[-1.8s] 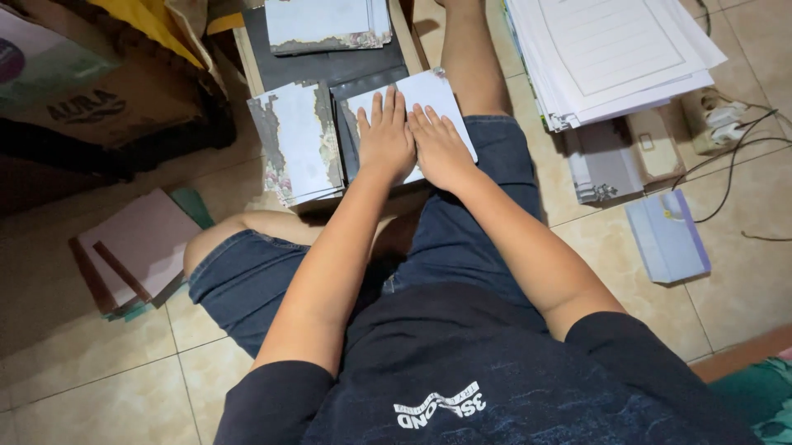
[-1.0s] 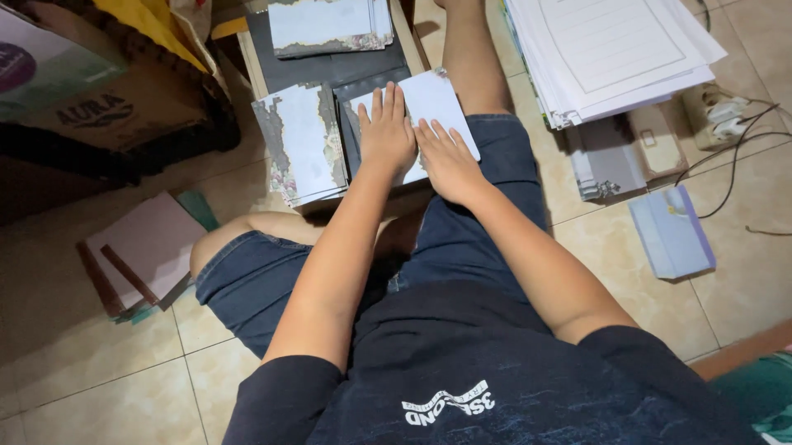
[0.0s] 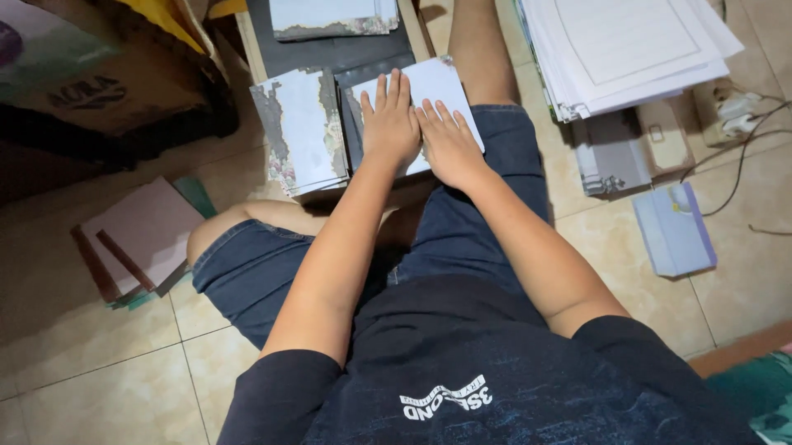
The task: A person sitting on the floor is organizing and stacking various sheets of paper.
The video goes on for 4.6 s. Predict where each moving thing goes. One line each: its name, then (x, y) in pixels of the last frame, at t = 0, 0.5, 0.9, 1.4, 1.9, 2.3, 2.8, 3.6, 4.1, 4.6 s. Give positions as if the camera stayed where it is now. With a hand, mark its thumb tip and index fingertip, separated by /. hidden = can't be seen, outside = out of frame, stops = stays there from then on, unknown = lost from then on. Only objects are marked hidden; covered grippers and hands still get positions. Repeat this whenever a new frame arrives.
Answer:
right hand: (429, 141)/(421, 110) (575, 153)/(557, 132) (587, 160)/(570, 138) (615, 204)/(607, 189) (545, 172)/(532, 149) (494, 134)/(477, 108) (426, 147)/(413, 113) (423, 121)/(412, 92) (423, 128)/(412, 100) (429, 140)/(418, 110)

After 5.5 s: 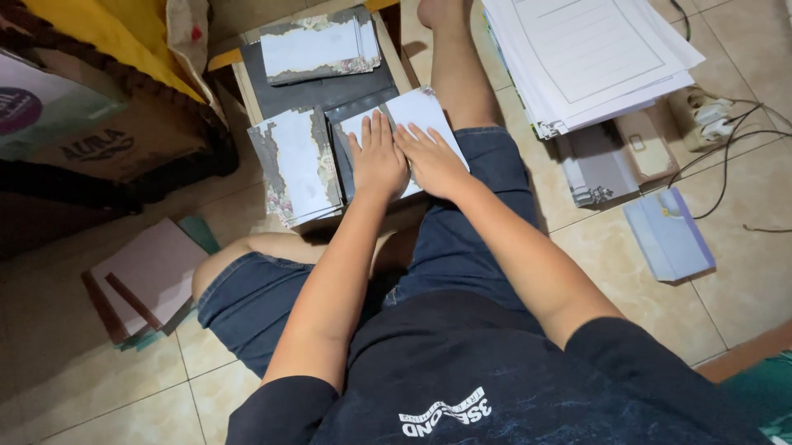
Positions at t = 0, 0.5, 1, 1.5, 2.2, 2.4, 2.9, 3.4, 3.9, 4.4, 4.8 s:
right hand: (416, 157)/(394, 133) (415, 153)/(400, 127) (410, 142)/(398, 117) (415, 154)/(401, 130) (406, 139)/(393, 111) (409, 146)/(398, 120) (406, 139)/(393, 112) (403, 145)/(393, 121) (410, 150)/(397, 124) stops

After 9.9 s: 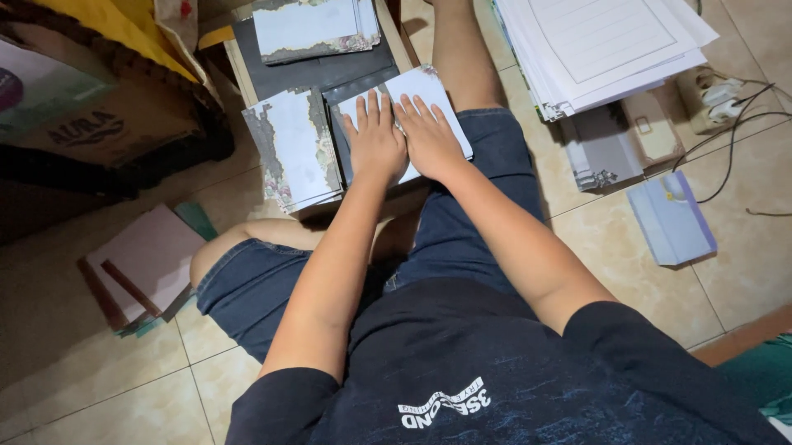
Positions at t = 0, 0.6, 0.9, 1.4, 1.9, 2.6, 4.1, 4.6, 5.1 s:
folded white cards with grey floral border: (370, 137) (368, 140) (370, 137) (380, 135) (381, 140) (306, 140) (298, 155) (288, 143) (294, 154)
white card sheets with grey floral edge: (418, 104) (418, 104) (418, 104) (418, 104) (418, 104) (418, 104) (382, 140) (402, 129) (407, 130)
left hand: (394, 128)/(386, 97) (397, 129)/(381, 98) (417, 138)/(399, 99) (429, 167)/(414, 139) (415, 187)/(422, 153) (299, 173)/(294, 156) (412, 138)/(402, 118) (278, 150)/(256, 139) (283, 177)/(257, 184)
right hand: (412, 133)/(396, 105) (400, 128)/(393, 96) (425, 139)/(418, 121) (453, 117)/(441, 119) (473, 112)/(461, 112) (471, 119)/(458, 121) (429, 162)/(417, 140) (456, 142)/(460, 126) (462, 136)/(464, 126)

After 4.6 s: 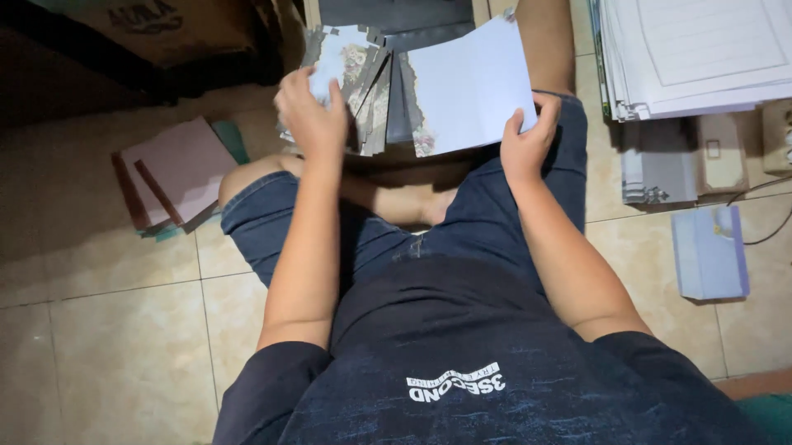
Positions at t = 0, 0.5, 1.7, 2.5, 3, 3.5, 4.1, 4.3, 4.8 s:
white card sheets with grey floral edge: (468, 89) (470, 93) (460, 88) (474, 84) (463, 81) (428, 99) stops
left hand: (333, 86)/(313, 69) (328, 118)/(302, 118) (478, 100)/(477, 92) (469, 80)/(472, 93) (442, 90)/(440, 49) (453, 94)/(450, 60) (452, 92)/(444, 59) stops
right hand: (518, 116)/(529, 98) (525, 111)/(532, 100) (516, 111)/(519, 109) (482, 120)/(486, 99) (473, 134)/(474, 105) (458, 133)/(463, 96) (475, 127)/(461, 91) (477, 116)/(463, 83) (476, 118)/(471, 83)

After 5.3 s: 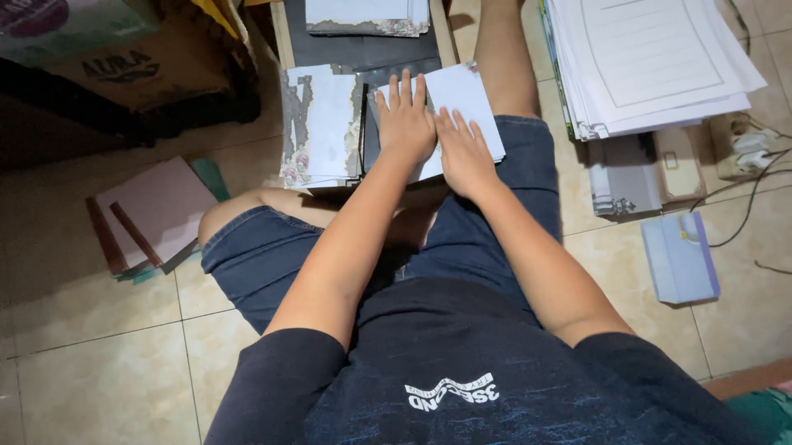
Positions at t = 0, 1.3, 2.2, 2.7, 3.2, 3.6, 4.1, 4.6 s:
left hand: (428, 112)/(416, 77) (429, 115)/(425, 85) (428, 124)/(425, 91) (432, 131)/(428, 102) (433, 122)/(428, 92) (430, 123)/(417, 88) (430, 113)/(424, 82) (424, 121)/(419, 90)
right hand: (447, 146)/(438, 116) (455, 163)/(443, 130) (439, 119)/(432, 87) (445, 131)/(436, 103) (451, 147)/(441, 119) (450, 158)/(438, 124) (450, 146)/(440, 118) (438, 120)/(424, 93)

